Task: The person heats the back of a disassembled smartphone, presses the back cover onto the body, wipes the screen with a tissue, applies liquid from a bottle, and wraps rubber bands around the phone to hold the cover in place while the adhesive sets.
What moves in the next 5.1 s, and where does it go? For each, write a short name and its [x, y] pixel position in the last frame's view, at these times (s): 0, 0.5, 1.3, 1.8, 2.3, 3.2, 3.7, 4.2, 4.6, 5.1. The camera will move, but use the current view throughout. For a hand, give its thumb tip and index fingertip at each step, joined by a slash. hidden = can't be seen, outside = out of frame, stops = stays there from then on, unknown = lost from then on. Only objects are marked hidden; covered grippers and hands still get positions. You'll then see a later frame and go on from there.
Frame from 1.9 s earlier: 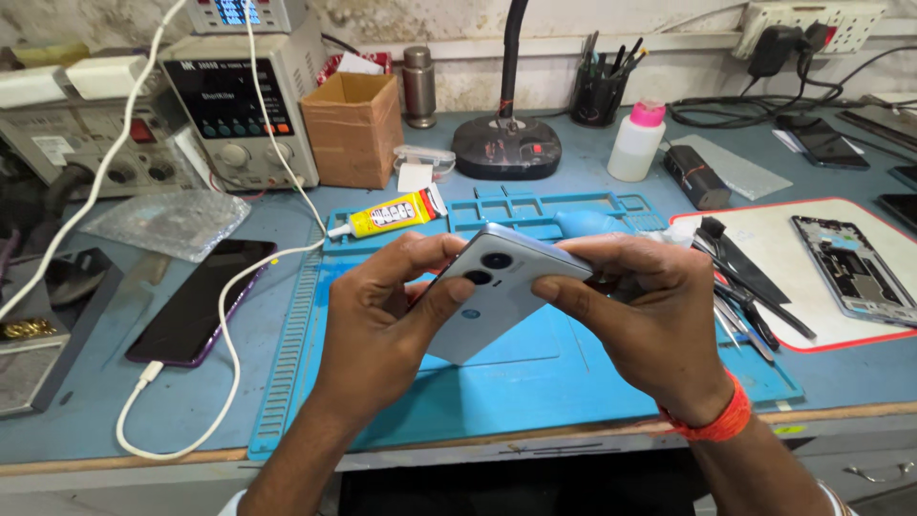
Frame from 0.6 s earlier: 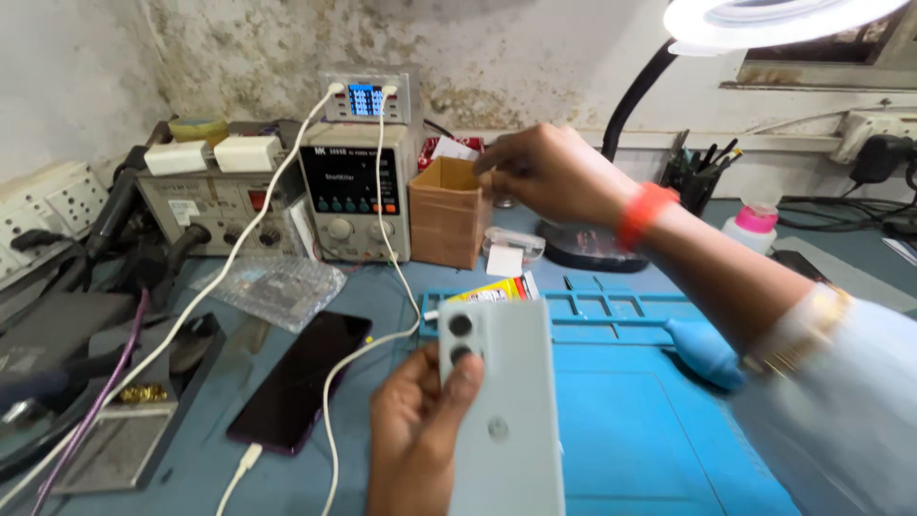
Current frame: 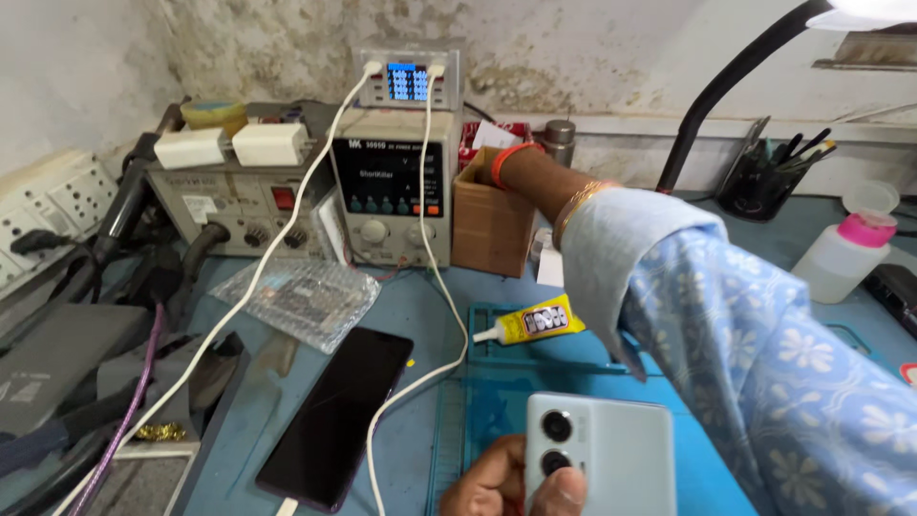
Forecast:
light blue smartphone: [602, 473] [603, 493] [564, 498] [610, 456] [638, 446] [674, 515] outside outside outside [668, 469]
bunch of colored rubber bands: hidden [503, 166] [751, 454] [797, 502] outside stops
green rubber band: hidden hidden hidden hidden hidden hidden [703, 439] [702, 431] [750, 464] [743, 394]
yellow rubber band: hidden hidden hidden hidden [749, 425] [748, 438] [749, 449] [750, 462] hidden hidden
left hand: [565, 467]/[563, 443] [580, 462]/[567, 442] [545, 450]/[543, 422] [615, 431]/[599, 382] [664, 444]/[645, 399] outside/[681, 482] outside/[668, 479] outside/[708, 427] outside/[736, 458] [707, 399]/[692, 336]
right hand: [451, 203]/[428, 203] [485, 165]/[488, 157] [686, 443]/[662, 418] [689, 445]/[659, 406] [742, 425]/[716, 393] [786, 444]/[772, 427] [741, 448]/[738, 440] [736, 440]/[729, 436] [784, 480]/[778, 473] [810, 483]/[864, 507]

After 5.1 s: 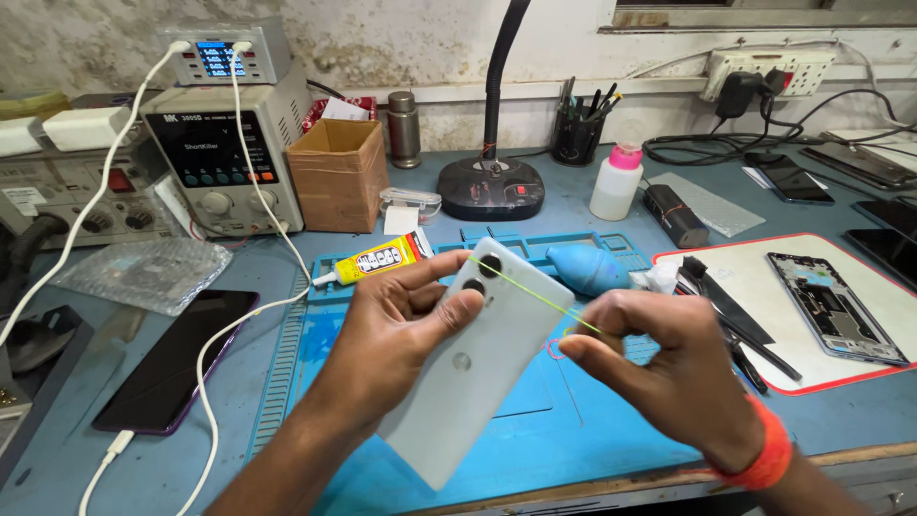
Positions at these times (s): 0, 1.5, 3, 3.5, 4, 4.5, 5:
light blue smartphone: [470, 358] [471, 421] [459, 370] [470, 344] [469, 348] [476, 365] [470, 354]
green rubber band: [530, 294] [528, 425] [526, 347] [534, 314] [531, 311] [522, 280] [481, 265]
left hand: [483, 295]/[490, 255] [470, 465]/[533, 370] [479, 396]/[506, 307] [501, 368]/[508, 274] [510, 385]/[477, 263] [472, 312]/[505, 304] [423, 320]/[506, 326]
right hand: [571, 348]/[606, 357] [561, 453]/[509, 337] [528, 405]/[527, 343] [543, 370]/[560, 339] [545, 359]/[554, 293] [562, 304]/[537, 278] [625, 258]/[621, 234]

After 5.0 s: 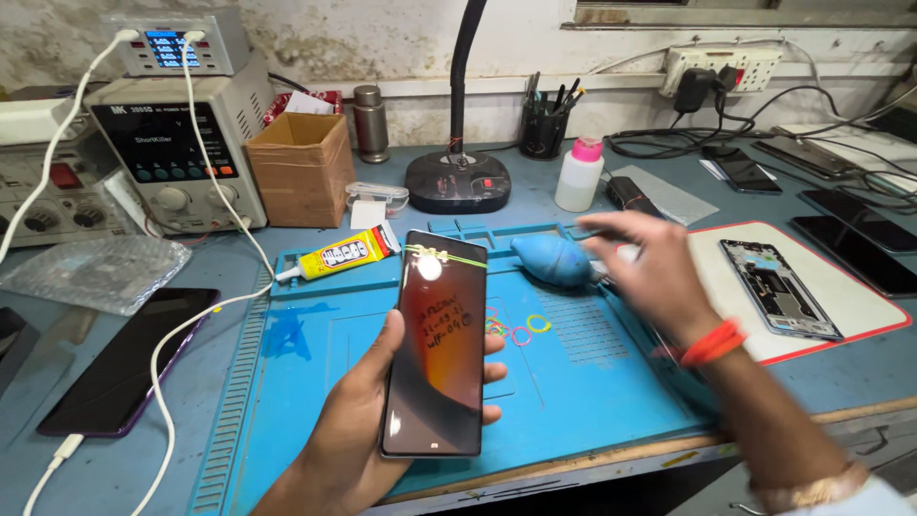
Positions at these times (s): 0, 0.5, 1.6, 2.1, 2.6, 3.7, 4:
light blue smartphone: [437, 345] [440, 363] [451, 384] [452, 384] [451, 376] [443, 364] [446, 366]
green rubber band: [447, 257] [437, 274] [449, 313] [449, 303] [445, 291] [432, 283] [434, 286]
white tissue: [625, 255] [617, 239] [584, 126] [575, 143] [597, 124] [412, 374] [427, 349]
left hand: [389, 312]/[473, 316] [389, 333]/[468, 325] [399, 371]/[484, 351] [392, 364]/[481, 344] [395, 355]/[477, 333] [392, 353]/[453, 329] [391, 365]/[448, 338]
right hand: [589, 248]/[585, 225] [630, 248]/[639, 257] [577, 122]/[572, 112] [568, 156]/[560, 142] [592, 115]/[578, 103] [447, 401]/[427, 376] [461, 383]/[436, 362]

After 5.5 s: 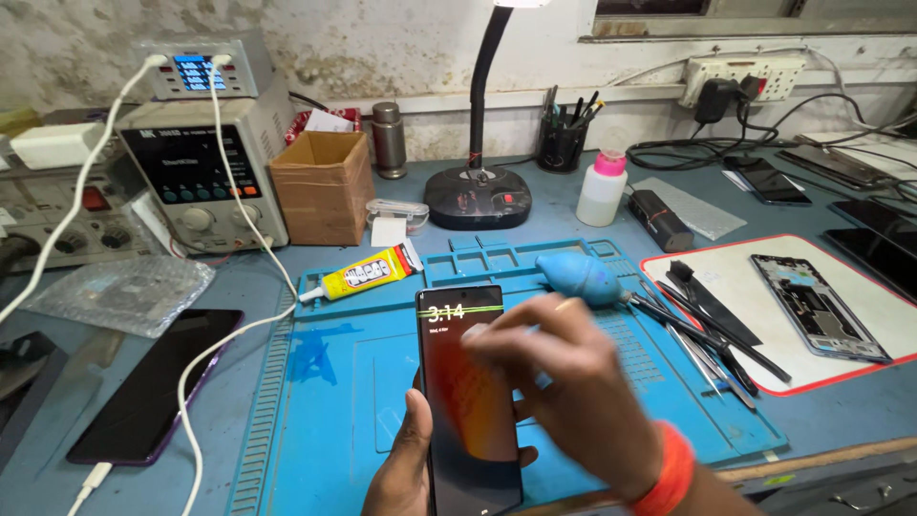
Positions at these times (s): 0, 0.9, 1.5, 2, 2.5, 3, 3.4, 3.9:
light blue smartphone: [468, 397] [436, 387] [429, 392] [429, 392] [423, 398] [430, 391] [463, 402] [485, 411]
green rubber band: [460, 310] [407, 302] [395, 306] [394, 305] [388, 308] [400, 308] [443, 309] [483, 317]
white tissue: [474, 335] [618, 339] stops
clear plastic screen film: hidden hidden hidden hidden hidden [466, 446] [569, 284] [577, 283]
left hand: [402, 391]/[467, 348] [390, 381]/[452, 352] [385, 385]/[433, 352] [387, 389]/[430, 350] [380, 389]/[418, 348] [388, 391]/[414, 340] [405, 384]/[463, 343] [487, 406]/[487, 346]
right hand: [497, 368]/[482, 347] outside/[474, 501] [480, 514]/[481, 493] [480, 515]/[484, 504] outside/[486, 510] [490, 491]/[501, 472] [585, 266]/[590, 271] [571, 201]/[578, 216]

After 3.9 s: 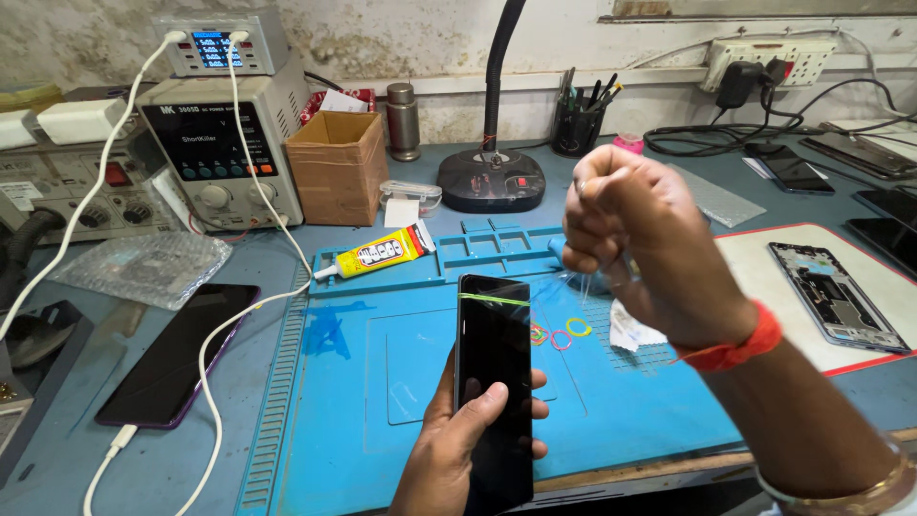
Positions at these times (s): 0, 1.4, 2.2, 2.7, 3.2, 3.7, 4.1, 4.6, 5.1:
light blue smartphone: [494, 391] [365, 357] [457, 377] [458, 379] [489, 389] [485, 394] [471, 389] [441, 373] [470, 397]
green rubber band: [494, 300] [334, 270] [449, 276] [449, 280] [471, 298] [484, 302] [466, 294] [419, 274] [450, 292]
white tissue: [630, 328] [630, 328] [630, 328] [624, 325] [483, 272] [484, 276] [495, 268] [481, 338] [428, 337]
clear plastic screen film: [590, 265] [754, 339] hidden hidden hidden hidden hidden hidden hidden
left hand: [496, 386]/[497, 328] [378, 326]/[417, 295] [453, 388]/[473, 318] [454, 388]/[473, 320] [501, 413]/[485, 319] [485, 439]/[492, 331] [466, 425]/[476, 326] [445, 388]/[435, 296] [404, 365]/[467, 339]
right hand: [587, 182]/[593, 198] [780, 217]/[789, 253] [703, 271]/[703, 245] [618, 322]/[622, 308] [506, 302]/[485, 267] [507, 288]/[494, 270] [518, 282]/[508, 263] [494, 366]/[494, 350] [444, 368]/[434, 346]

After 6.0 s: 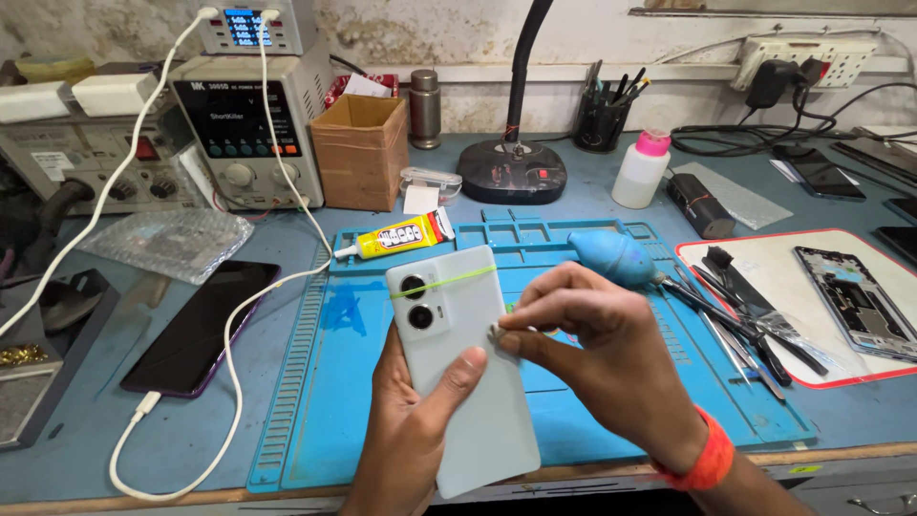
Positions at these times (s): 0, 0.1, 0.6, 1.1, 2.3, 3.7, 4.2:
light blue smartphone: [463, 368] [455, 367] [426, 342] [463, 354] [439, 346] [399, 334] [418, 331]
green rubber band: [444, 281] [437, 281] [390, 260] [445, 260] [420, 258] [358, 246] [334, 302]
white tissue: [497, 334] [487, 330] [492, 382] [465, 400] [474, 444] [613, 284] [645, 307]
left hand: [480, 354]/[463, 310] [467, 350]/[458, 309] [435, 315]/[445, 282] [412, 290]/[486, 293] [384, 282]/[439, 293] [346, 287]/[387, 245] [405, 324]/[369, 256]
right hand: [511, 347]/[507, 326] [506, 354]/[498, 333] [504, 393]/[500, 373] [490, 406]/[473, 395] [498, 458]/[491, 446] [629, 287]/[615, 270] [506, 387]/[496, 300]

